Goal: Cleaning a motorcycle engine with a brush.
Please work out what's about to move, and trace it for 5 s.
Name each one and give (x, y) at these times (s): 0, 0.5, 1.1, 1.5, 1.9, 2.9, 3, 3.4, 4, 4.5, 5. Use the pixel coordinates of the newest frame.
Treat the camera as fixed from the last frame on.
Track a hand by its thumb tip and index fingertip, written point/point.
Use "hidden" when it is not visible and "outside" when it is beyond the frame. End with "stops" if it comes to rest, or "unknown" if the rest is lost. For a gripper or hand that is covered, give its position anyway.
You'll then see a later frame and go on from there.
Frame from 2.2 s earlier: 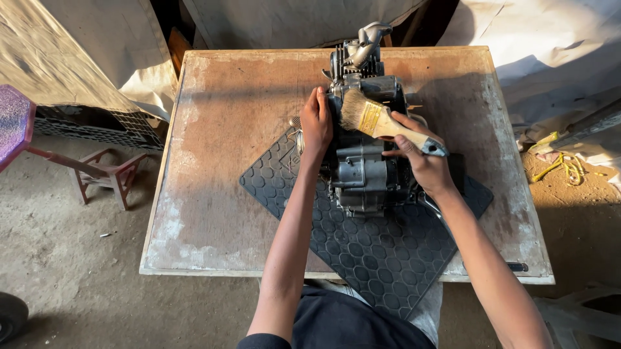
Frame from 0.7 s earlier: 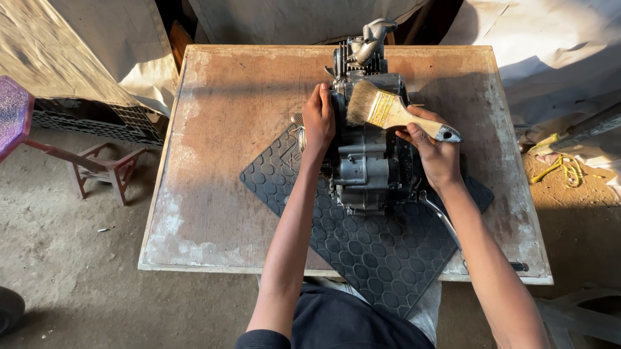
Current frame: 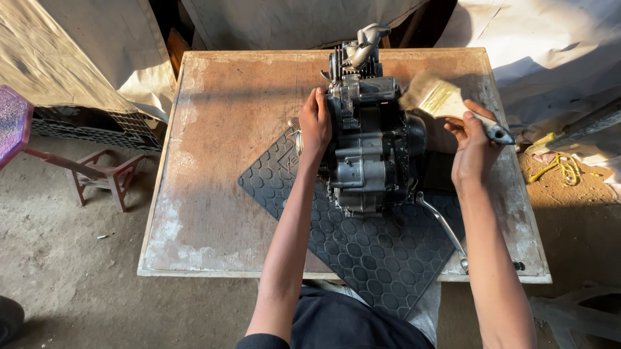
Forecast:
wooden-handled paintbrush: (454, 107) (392, 129) (404, 127) (403, 126) (402, 127) (413, 125) (405, 130) (418, 129) (414, 135) (411, 128) (415, 125)
right hand: (469, 111)/(468, 101) (397, 135)/(398, 124) (418, 123)/(418, 131) (415, 124)/(415, 130) (411, 128)/(411, 127) (419, 125)/(420, 124) (419, 126)/(419, 127) (438, 119)/(431, 125) (429, 128)/(425, 126) (424, 124)/(421, 120) (433, 120)/(423, 115)

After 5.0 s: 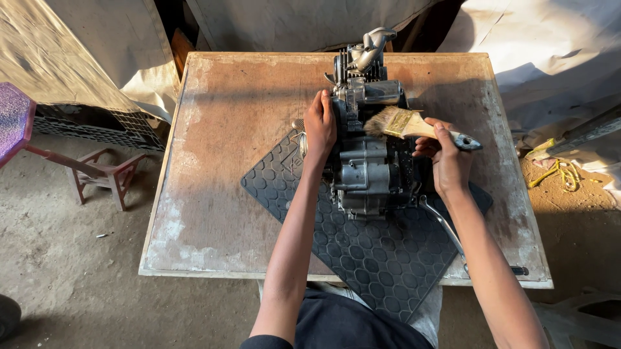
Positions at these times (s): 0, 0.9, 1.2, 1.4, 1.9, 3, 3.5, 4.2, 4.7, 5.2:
wooden-handled paintbrush: (420, 129) (410, 145) (392, 148) (427, 144) (399, 141) (418, 139) (394, 139) (411, 133) (433, 131) (397, 137)
right hand: (439, 124)/(429, 119) (421, 139)/(411, 136) (400, 145)/(396, 140) (440, 136)/(436, 135) (401, 147)/(404, 136) (417, 143)/(424, 135) (406, 134)/(404, 131) (423, 125)/(423, 136) (446, 120)/(444, 136) (409, 133)/(410, 146)

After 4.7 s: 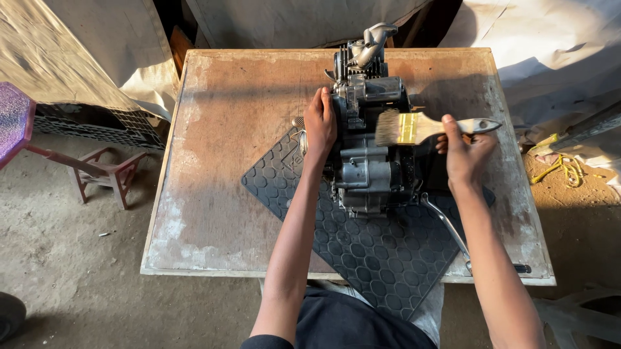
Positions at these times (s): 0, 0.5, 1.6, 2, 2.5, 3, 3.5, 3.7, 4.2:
wooden-handled paintbrush: (434, 128) (397, 134) (404, 141) (446, 136) (410, 137) (396, 140) (442, 135) (414, 136) (443, 134)
right hand: (447, 117)/(445, 133) (410, 130)/(410, 143) (417, 127)/(420, 142) (460, 121)/(455, 128) (426, 123)/(426, 128) (411, 130)/(412, 129) (458, 119)/(460, 114) (426, 127)/(426, 125) (459, 120)/(462, 110)

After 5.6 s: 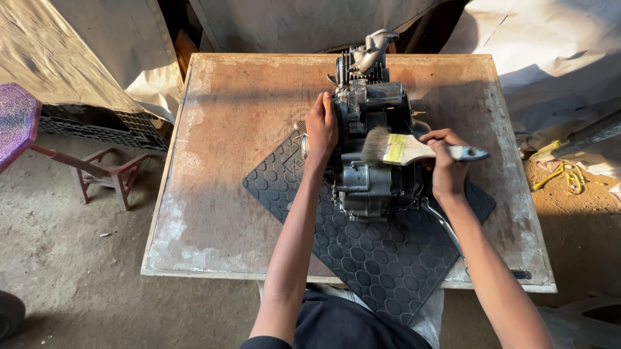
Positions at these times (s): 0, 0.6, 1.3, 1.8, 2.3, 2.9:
wooden-handled paintbrush: (421, 150) (442, 148) (429, 147) (412, 151) (405, 155) (396, 155)
right hand: (428, 140)/(421, 139) (451, 138)/(444, 133) (436, 136)/(431, 130) (419, 140)/(418, 129) (411, 143)/(408, 135) (402, 147)/(396, 142)

